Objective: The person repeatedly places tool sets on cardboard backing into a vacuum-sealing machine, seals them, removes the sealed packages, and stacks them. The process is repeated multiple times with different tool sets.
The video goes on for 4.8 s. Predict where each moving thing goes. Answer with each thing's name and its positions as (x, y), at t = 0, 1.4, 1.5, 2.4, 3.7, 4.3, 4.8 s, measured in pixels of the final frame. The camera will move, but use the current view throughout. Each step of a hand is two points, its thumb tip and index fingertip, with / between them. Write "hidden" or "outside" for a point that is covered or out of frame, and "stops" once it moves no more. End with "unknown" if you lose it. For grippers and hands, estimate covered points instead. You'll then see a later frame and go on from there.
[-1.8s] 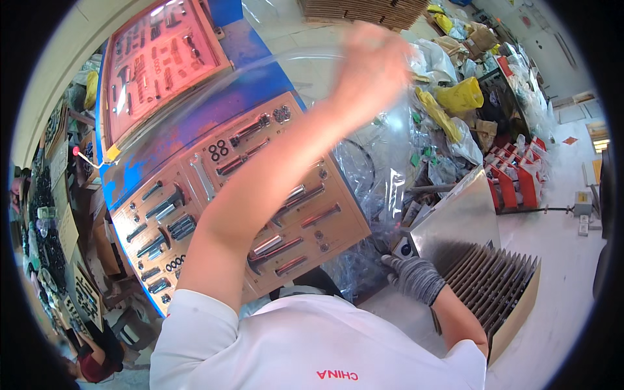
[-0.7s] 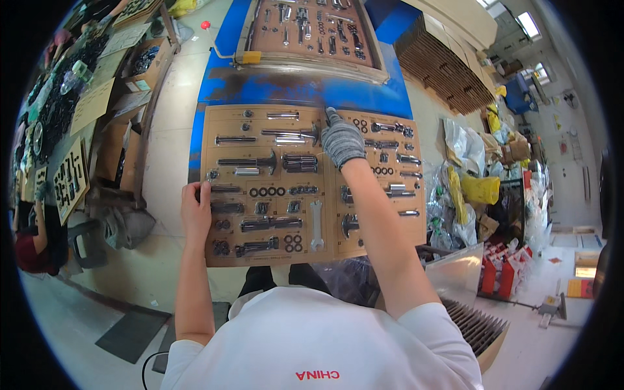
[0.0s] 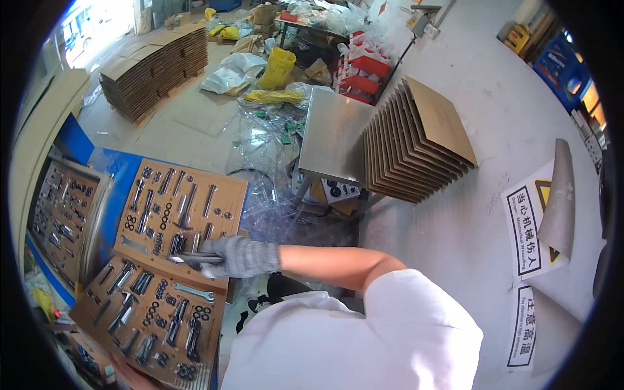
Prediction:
cardboard tool set board: (161, 268) (187, 222) (199, 220) (433, 121) (443, 115) stops
black utility knife: (195, 258) (247, 206) (260, 200) (423, 73) (173, 330) (151, 299) (117, 245)
metal film clamp frame with red-knob lever: (79, 290) (79, 290) (79, 290) (79, 290) (79, 290) (79, 290) (47, 297)
left hand: (113, 355)/(105, 347) (129, 188)/(131, 193) (130, 190)/(137, 194) (450, 143)/(455, 162) outside (149, 376)/(153, 370) (40, 302)/(44, 294)
right hand: (205, 273)/(206, 259) (236, 217)/(239, 215) (246, 214)/(254, 217) (423, 82)/(425, 85) (184, 342)/(192, 341) (153, 312)/(152, 307) (113, 261)/(118, 258)

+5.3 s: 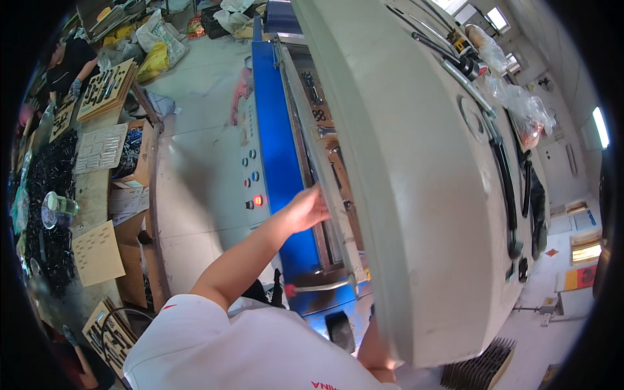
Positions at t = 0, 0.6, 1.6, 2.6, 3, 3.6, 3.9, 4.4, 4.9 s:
cardboard tool set board: (331, 156) (320, 198) (373, 258) (378, 313) (382, 312) (387, 315) stops
black utility knife: hidden hidden (404, 355) (436, 246) (442, 244) (383, 221) hidden hidden hidden
metal film clamp frame with red-knob lever: (363, 275) (357, 269) (357, 269) (357, 269) (357, 269) (344, 257) (337, 258) (323, 258) (307, 259)
left hand: (323, 179)/(337, 190) (308, 125)/(318, 127) (332, 264)/(338, 264) (326, 271)/(323, 275) (324, 277)/(319, 279) (274, 222)/(275, 233) (275, 200)/(270, 198) (283, 210)/(278, 210) (291, 199)/(282, 207)
right hand: (391, 260)/(390, 259) (390, 288)/(388, 290) (388, 350)/(391, 352) (431, 250)/(437, 250) (431, 251)/(434, 253) (382, 226)/(384, 230) (365, 255)/(367, 244) (382, 250)/(382, 241) (418, 249)/(417, 246)

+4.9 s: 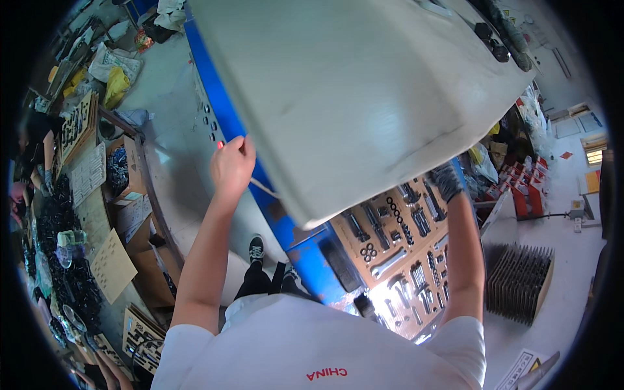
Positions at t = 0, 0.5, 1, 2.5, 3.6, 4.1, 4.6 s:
cardboard tool set board: (142, 343) (142, 343) (142, 343) (145, 342) (114, 163) (212, 75) (245, 51)
black utility knife: hidden (312, 220) (353, 207) hidden hidden hidden hidden
metal film clamp frame with red-knob lever: (268, 190) (287, 142) stops
left hand: (245, 136)/(240, 149) (218, 131)/(217, 127) (227, 147)/(222, 145) (185, 349)/(185, 343) (108, 215)/(114, 214) (179, 82)/(185, 84) (241, 19)/(245, 23)
right hand: (422, 159)/(420, 156) (318, 239)/(319, 225) (336, 225)/(342, 213) (130, 306)/(133, 303) (167, 121)/(172, 126) (305, 84)/(302, 89) (348, 98)/(352, 104)

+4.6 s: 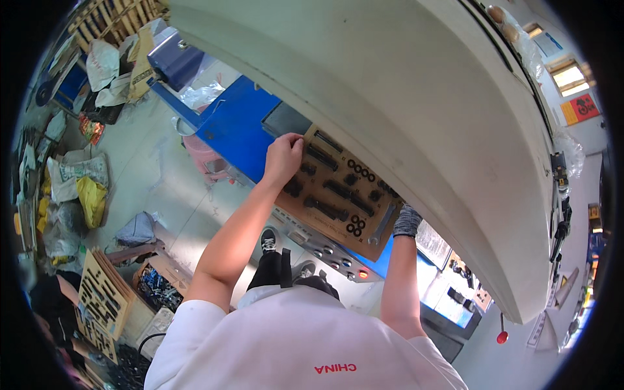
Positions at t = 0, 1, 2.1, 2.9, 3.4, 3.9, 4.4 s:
cardboard tool set board: (339, 190) (360, 213) (360, 207) (359, 189) stops
left hand: (301, 139)/(302, 138) (368, 186)/(367, 179) (358, 244)/(354, 250) (334, 253)/(337, 255) (327, 257)/(330, 259) (324, 259)/(328, 261) (312, 260)/(316, 261)
right hand: (415, 186)/(414, 185) (455, 231)/(453, 228) (451, 232)/(453, 229) (444, 221)/(449, 214) (438, 218)/(445, 211) (435, 241)/(437, 233) (420, 202)/(422, 195)

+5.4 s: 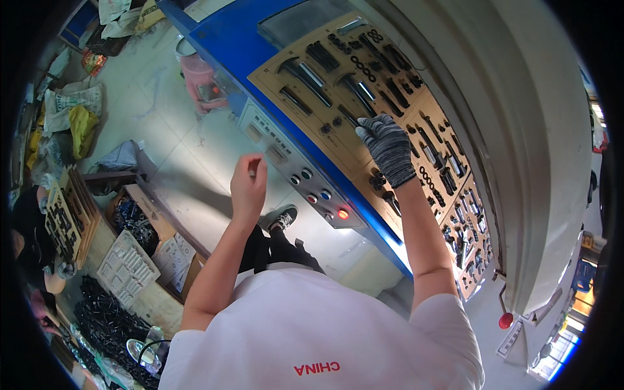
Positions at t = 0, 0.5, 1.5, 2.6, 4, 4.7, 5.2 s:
cardboard tool set board: (466, 234) (466, 234) (466, 234) (466, 234) (466, 234) (458, 250) (472, 249)
cardboard tool set board: (366, 112) (366, 112) (379, 123) (440, 156) stops
left hand: (266, 161)/(262, 156) (310, 117)/(291, 82) (266, 82)/(254, 61) (268, 138)/(270, 122) (417, 259)/(414, 250) (395, 243)/(390, 234) (433, 314)/(433, 310)
right hand: (358, 131)/(362, 122) (361, 130)/(366, 120) (414, 248)/(423, 243) (417, 238)/(428, 233) (421, 329)/(426, 325) (475, 281)/(475, 277) (507, 212)/(508, 207)

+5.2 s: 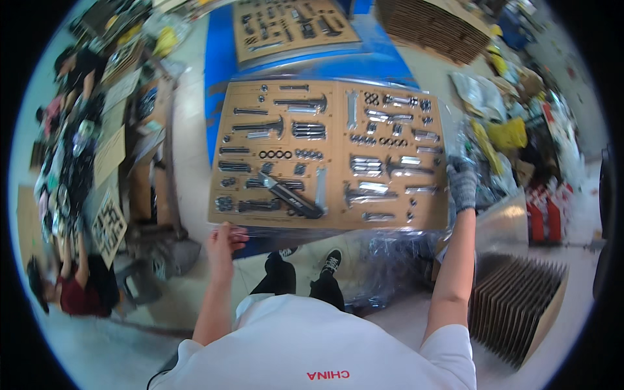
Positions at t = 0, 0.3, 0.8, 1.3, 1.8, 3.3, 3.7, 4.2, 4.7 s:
cardboard tool set board: (331, 154) (324, 149) (310, 158) (291, 178) (331, 150) (333, 161) stops
black utility knife: (291, 196) (297, 194) (258, 233) (386, 206) (472, 183) (383, 81) (424, 83) (419, 84) (473, 203)
clear plastic film offcut: hidden hidden (267, 255) (296, 268) (296, 268) (295, 82) (362, 71) (399, 75) (462, 82)
left hand: (224, 220)/(236, 225) (233, 243)/(242, 243) (234, 241)/(246, 242) (259, 301)/(272, 307) (214, 223)/(216, 222) (196, 98)/(199, 100) (282, 59)/(273, 51) (413, 69)/(400, 64) (473, 63)/(477, 57)
right hand: (447, 168)/(449, 160) (317, 206)/(309, 181) (254, 246)/(258, 234) (392, 215)/(391, 203) (477, 180)/(478, 176) (386, 79)/(385, 75) (428, 86)/(426, 79) (425, 84)/(421, 77) (468, 210)/(462, 202)

